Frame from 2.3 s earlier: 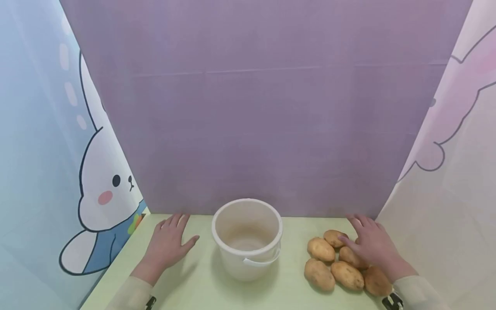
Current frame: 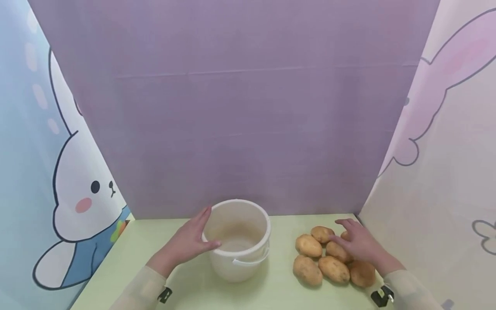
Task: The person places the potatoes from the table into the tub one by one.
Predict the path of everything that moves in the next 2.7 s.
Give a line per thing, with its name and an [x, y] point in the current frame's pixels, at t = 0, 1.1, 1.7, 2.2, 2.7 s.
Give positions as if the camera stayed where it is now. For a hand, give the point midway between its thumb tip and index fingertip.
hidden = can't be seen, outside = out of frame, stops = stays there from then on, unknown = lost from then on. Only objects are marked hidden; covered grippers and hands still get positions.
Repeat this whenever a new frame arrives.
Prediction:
small yellow-brown potato: [346, 236] [346, 236] [350, 238] [349, 226] [335, 215]
right hand: [332, 229] [348, 238] [348, 239] [344, 228] [329, 214]

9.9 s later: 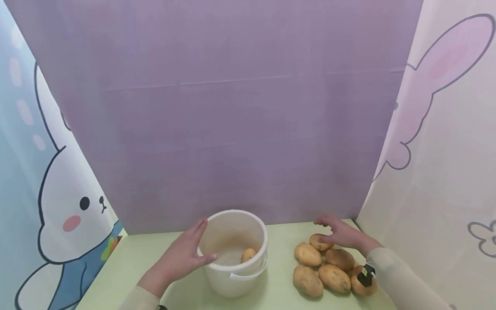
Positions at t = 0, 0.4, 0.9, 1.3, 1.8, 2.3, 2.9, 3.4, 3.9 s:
small yellow-brown potato: [321, 242] [321, 242] [319, 242] [318, 242] [318, 236] [315, 230] [311, 222] [302, 219] [293, 215]
right hand: [314, 233] [315, 237] [315, 241] [314, 242] [314, 238] [309, 231] [305, 224] [296, 221] [287, 216]

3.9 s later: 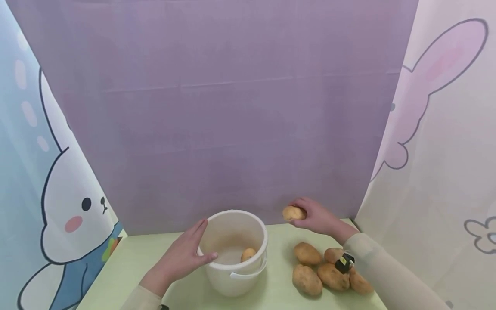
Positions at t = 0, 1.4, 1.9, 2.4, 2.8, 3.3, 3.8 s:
small yellow-brown potato: [294, 214] [255, 217] [240, 224] [232, 226] [228, 227] [225, 230] [224, 233]
right hand: [287, 216] [249, 220] [234, 227] [226, 229] [224, 230] [219, 233] [218, 235]

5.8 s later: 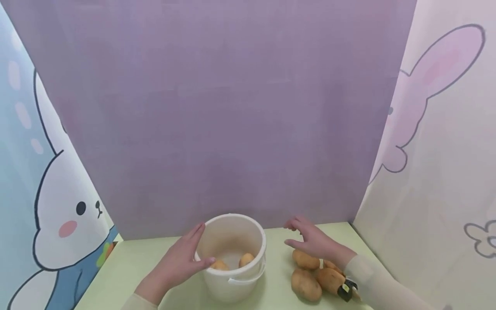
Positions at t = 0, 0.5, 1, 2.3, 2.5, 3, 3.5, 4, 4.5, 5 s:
oval golden potato: [305, 259] [305, 259] [305, 259] [303, 257] [303, 258] [302, 253] [299, 243] [292, 230] [285, 219] [270, 216]
right hand: [283, 236] [292, 244] [296, 251] [295, 256] [295, 256] [292, 252] [291, 243] [285, 231] [278, 221] [264, 218]

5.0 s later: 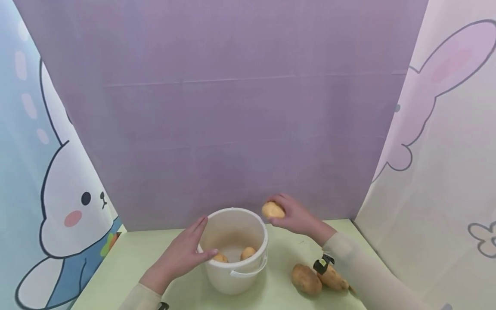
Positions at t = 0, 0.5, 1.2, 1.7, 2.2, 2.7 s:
oval golden potato: [273, 211] [257, 211] [240, 219] [233, 225] [229, 229] [232, 247]
right hand: [266, 213] [249, 214] [232, 221] [225, 227] stops

